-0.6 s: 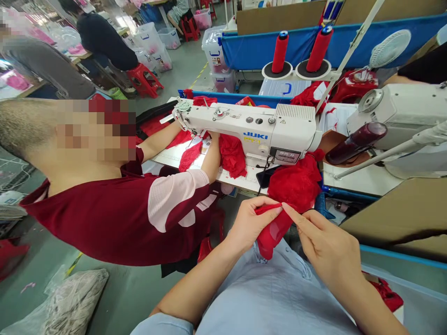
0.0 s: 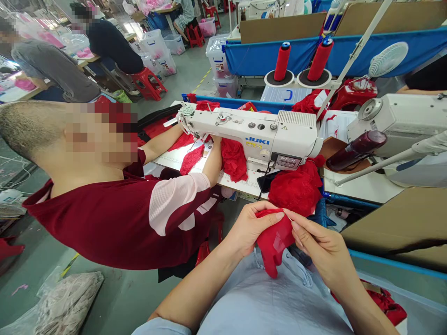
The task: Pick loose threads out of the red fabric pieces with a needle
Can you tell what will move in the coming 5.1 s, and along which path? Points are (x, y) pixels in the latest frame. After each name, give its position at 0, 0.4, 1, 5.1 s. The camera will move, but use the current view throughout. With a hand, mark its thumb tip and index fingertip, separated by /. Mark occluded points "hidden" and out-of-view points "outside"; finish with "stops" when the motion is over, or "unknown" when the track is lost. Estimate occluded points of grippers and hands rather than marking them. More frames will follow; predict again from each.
right hand: (293, 226)/(281, 211) (297, 228)/(282, 211) (298, 228)/(280, 212) outside

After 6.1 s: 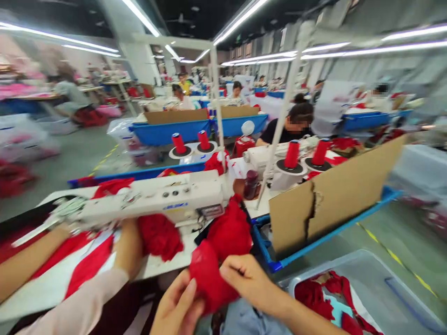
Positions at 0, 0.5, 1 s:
red fabric piece: (212, 277) (213, 268) (222, 285)
right hand: (219, 267)/(232, 285) (214, 276)/(221, 278) (226, 256)/(239, 273)

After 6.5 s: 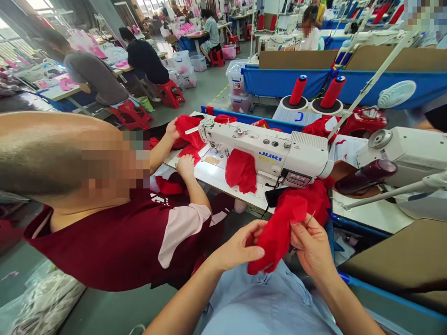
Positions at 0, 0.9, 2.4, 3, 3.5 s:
red fabric piece: (277, 234) (286, 232) (285, 235) (269, 225) (282, 231)
metal needle: (310, 220) (312, 224) (322, 215) (313, 230) (305, 242)
left hand: (267, 250)/(274, 228) (261, 227)/(270, 228) (277, 237)/(261, 242) (258, 216)/(264, 215) (271, 210)/(266, 209)
right hand: (291, 219)/(291, 218) (295, 225)/(293, 229) (306, 215)/(308, 221) (279, 244)/(289, 256) (286, 237)/(289, 247)

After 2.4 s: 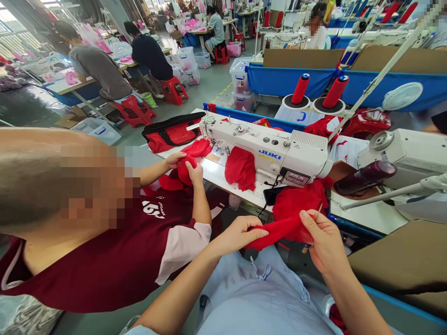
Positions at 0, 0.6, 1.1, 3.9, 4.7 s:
red fabric piece: (281, 231) (265, 221) (278, 227) (252, 220) (251, 220)
metal needle: (318, 213) (308, 227) (299, 239) hidden hidden
left hand: (272, 233)/(257, 238) (255, 212)/(261, 211) (267, 206)/(264, 205) (238, 217)/(244, 229) (238, 210)/(245, 215)
right hand: (301, 212)/(304, 219) (274, 239)/(284, 251) (281, 233)/(284, 244) (239, 203)/(233, 203) unknown

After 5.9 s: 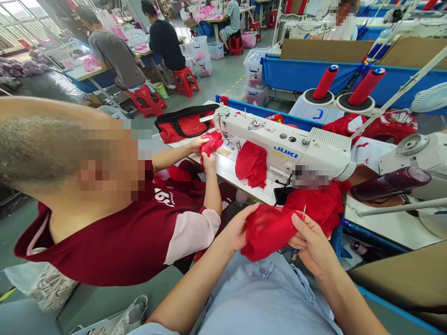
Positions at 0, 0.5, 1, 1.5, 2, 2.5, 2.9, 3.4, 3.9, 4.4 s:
red fabric piece: (270, 232) (285, 223) (283, 234) (280, 233) (276, 240) (274, 237) (272, 237) (271, 237) (270, 237) (270, 244)
metal needle: (304, 213) (311, 216) (314, 222) (314, 223) (307, 226) hidden hidden hidden hidden hidden
left hand: (261, 206)/(259, 216) (276, 220)/(275, 222) (278, 221)/(280, 224) (286, 221)/(281, 223) (288, 221)/(281, 220) (287, 219)/(282, 218) (284, 221)/(282, 223) stops
right hand: (291, 216)/(291, 226) (296, 219)/(294, 227) (296, 223)/(292, 226) (296, 224)/(290, 224) (291, 224)/(287, 220) (300, 232)/(285, 215) (305, 234)/(286, 216) (304, 235)/(284, 216) (302, 236)/(283, 217) (293, 236)/(282, 219)

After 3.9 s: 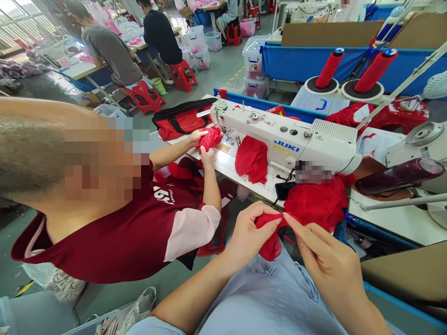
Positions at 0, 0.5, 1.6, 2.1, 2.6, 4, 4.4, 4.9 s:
red fabric piece: (270, 235) (270, 243) (274, 242) (272, 241) (272, 227) (258, 225) (269, 233) (286, 240)
metal needle: hidden hidden (334, 217) hidden hidden hidden (315, 237) (332, 220)
left hand: (284, 219)/(282, 223) (286, 220)/(280, 223) (287, 226)/(278, 229) (284, 228)/(289, 230) (271, 225)/(276, 228) (261, 222)/(263, 228) (281, 233)/(280, 226) (276, 223)/(278, 229)
right hand: (303, 235)/(283, 214) (294, 235)/(282, 217) (319, 219)/(311, 221) (297, 225)/(296, 229) (322, 230)/(319, 242) unknown

